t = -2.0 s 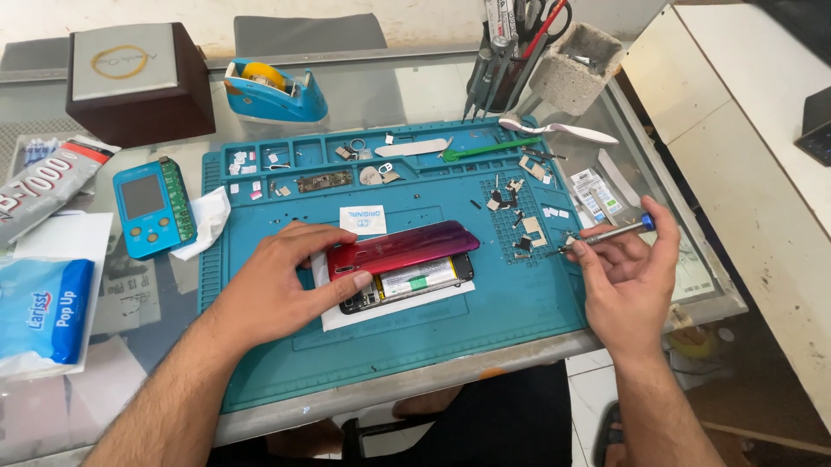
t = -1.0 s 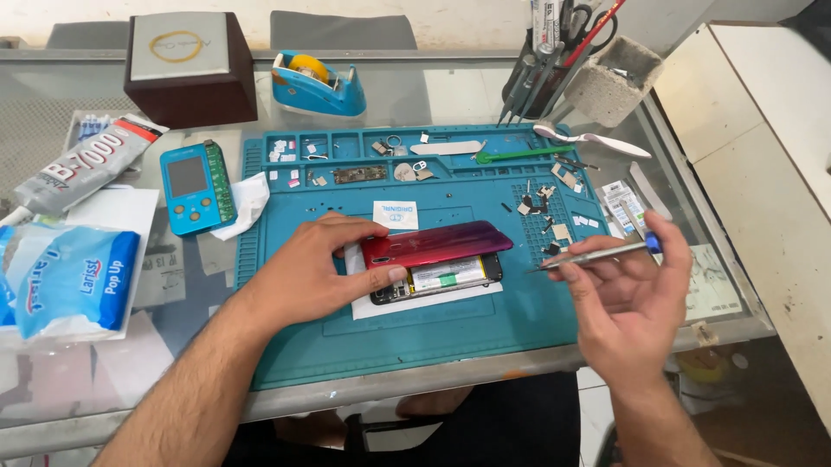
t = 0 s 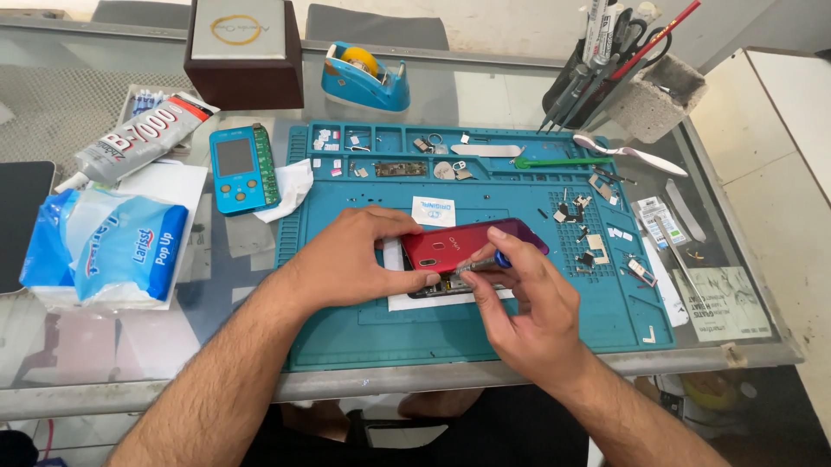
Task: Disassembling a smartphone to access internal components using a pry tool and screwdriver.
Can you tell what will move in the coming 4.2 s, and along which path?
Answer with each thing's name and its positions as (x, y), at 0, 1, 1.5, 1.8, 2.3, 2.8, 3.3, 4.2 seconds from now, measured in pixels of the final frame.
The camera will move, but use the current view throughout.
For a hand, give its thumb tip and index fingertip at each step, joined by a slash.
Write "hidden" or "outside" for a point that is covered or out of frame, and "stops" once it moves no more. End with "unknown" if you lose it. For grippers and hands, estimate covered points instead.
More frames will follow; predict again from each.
left hand: (434, 283)/(426, 228) (433, 267)/(428, 244) (431, 266)/(427, 243) (432, 267)/(429, 244) (432, 267)/(430, 246) (432, 269)/(431, 243) (433, 267)/(431, 247) (434, 269)/(424, 233)
right hand: (469, 277)/(490, 234) (461, 281)/(471, 240) (454, 284)/(467, 251) stops

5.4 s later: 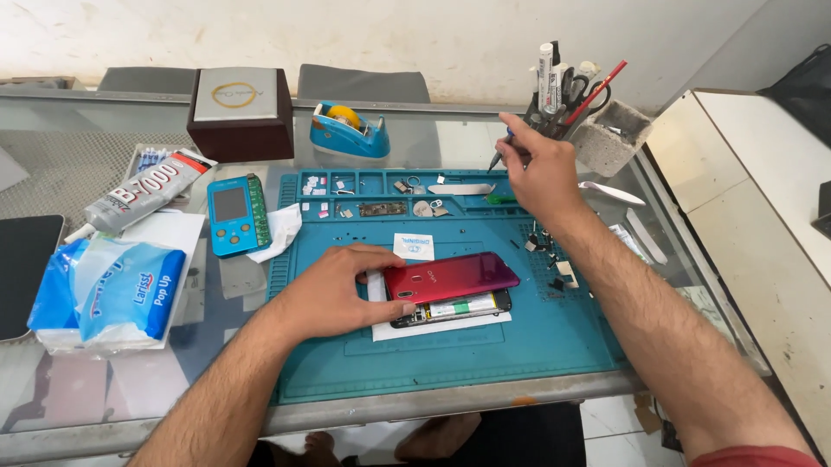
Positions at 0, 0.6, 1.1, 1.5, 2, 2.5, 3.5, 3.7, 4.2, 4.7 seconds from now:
red phone back cover: (451, 278) (443, 281) (439, 290) (434, 290) (453, 247) (441, 228) (439, 230) (439, 230) (435, 232) (407, 212)
black smartphone body: (453, 307) (453, 307) (439, 299) (434, 298) (448, 263) (431, 235) (430, 234) (429, 235) (429, 237) (407, 214)
left hand: (403, 306)/(400, 263) (403, 314)/(406, 261) (404, 331)/(412, 260) (407, 332)/(415, 252) (459, 311)/(407, 204) (453, 259)/(442, 210) (449, 260)/(439, 208) (451, 261)/(440, 206) (450, 265)/(437, 209) (399, 198)/(398, 194)
right hand: (503, 145)/(504, 116) (470, 269)/(455, 214) (469, 324)/(441, 253) (469, 329)/(443, 260) (476, 295)/(452, 238) (453, 283)/(446, 223) (448, 282)/(443, 209) (449, 282)/(444, 208) (452, 282)/(441, 214) (442, 256)/(439, 228)

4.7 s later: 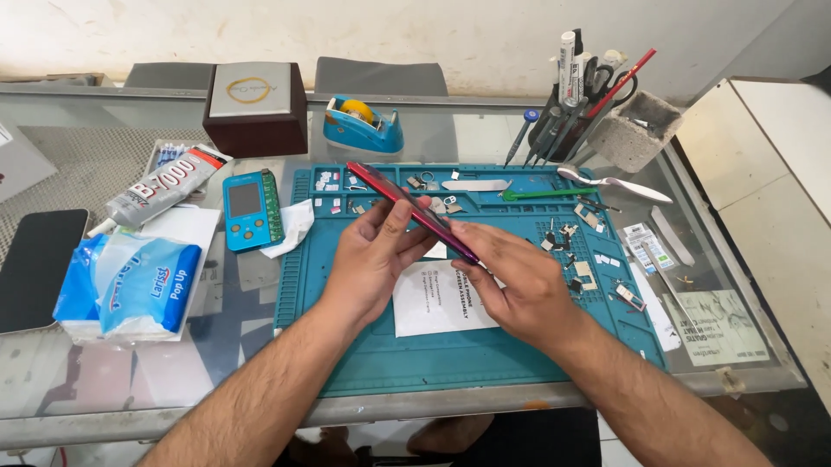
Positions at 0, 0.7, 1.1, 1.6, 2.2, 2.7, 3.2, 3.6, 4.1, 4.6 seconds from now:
red phone back cover: (418, 213) (424, 220) (420, 217) (466, 222) (455, 217) (423, 225) (421, 223) (426, 223) (426, 215) (426, 196)
black smartphone body: (418, 215) (424, 222) (418, 219) (457, 234) (444, 234) (420, 227) (419, 225) (424, 225) (418, 218) (420, 210)
left hand: (410, 199)/(411, 194) (412, 202)/(421, 201) (443, 231)/(405, 182) (481, 285)/(437, 202) (476, 283)/(426, 203) (442, 237)/(408, 191) (435, 226)/(412, 207) (439, 230)/(408, 202) (444, 238)/(420, 200) (469, 252)/(432, 201)
right hand: (453, 259)/(450, 231) (455, 259)/(452, 234) (456, 272)/(449, 241) (430, 224)/(445, 193) (450, 240)/(456, 203) (453, 290)/(460, 226) (465, 287)/(458, 254) (455, 282)/(452, 247) (455, 271)/(447, 233) (442, 233)/(440, 199)

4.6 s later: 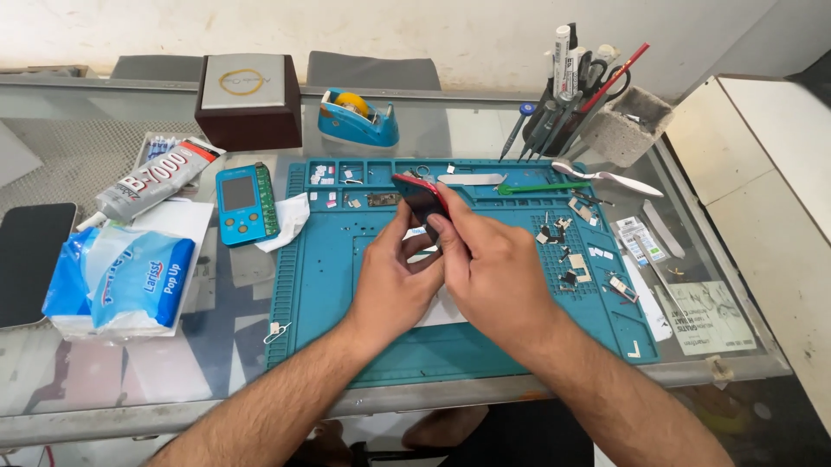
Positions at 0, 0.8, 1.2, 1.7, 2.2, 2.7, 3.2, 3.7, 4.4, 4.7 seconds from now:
red phone back cover: (425, 188) (488, 278) (488, 290) (465, 284) (446, 285) (434, 283) (450, 296) (469, 317) (504, 318) (490, 316)
black smartphone body: (419, 202) (486, 271) (488, 286) (465, 279) (446, 278) (434, 279) (453, 281) (471, 298) (502, 309) (491, 308)
left hand: (468, 244)/(430, 194) (465, 283)/(468, 256) (468, 297)/(477, 280) (432, 295)/(441, 267) (428, 291)/(437, 266) (407, 287)/(428, 274) (427, 303)/(434, 274) (444, 322)/(452, 279) (482, 328)/(483, 292) (459, 319)/(484, 297)
right hand: (441, 224)/(440, 191) (501, 287)/(495, 272) (496, 299)/(491, 286) (478, 306)/(484, 275) (466, 293)/(459, 279) (451, 290)/(437, 278) (469, 304)/(464, 278) (495, 333)/(502, 312) (510, 334)/(513, 318) (496, 339)/(500, 318)

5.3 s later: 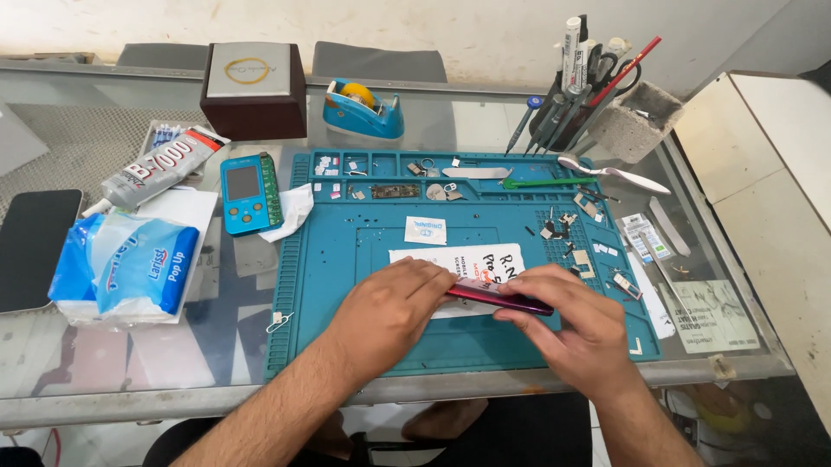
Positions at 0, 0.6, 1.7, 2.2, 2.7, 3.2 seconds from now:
red phone back cover: (488, 298) (477, 295) (454, 286) (431, 280) (424, 274) (421, 273)
black smartphone body: (488, 291) (478, 287) (454, 283) (431, 278) (424, 272) (421, 271)
left hand: (444, 296)/(452, 279) (442, 292)/(448, 275) (417, 291)/(430, 270) (411, 286)/(429, 274) (406, 279)/(420, 263) (409, 281)/(424, 263)
right hand: (495, 319)/(508, 285) (519, 313)/(517, 295) (469, 308)/(465, 276) (445, 298)/(432, 276) (443, 283)/(432, 268) (436, 281)/(423, 268)

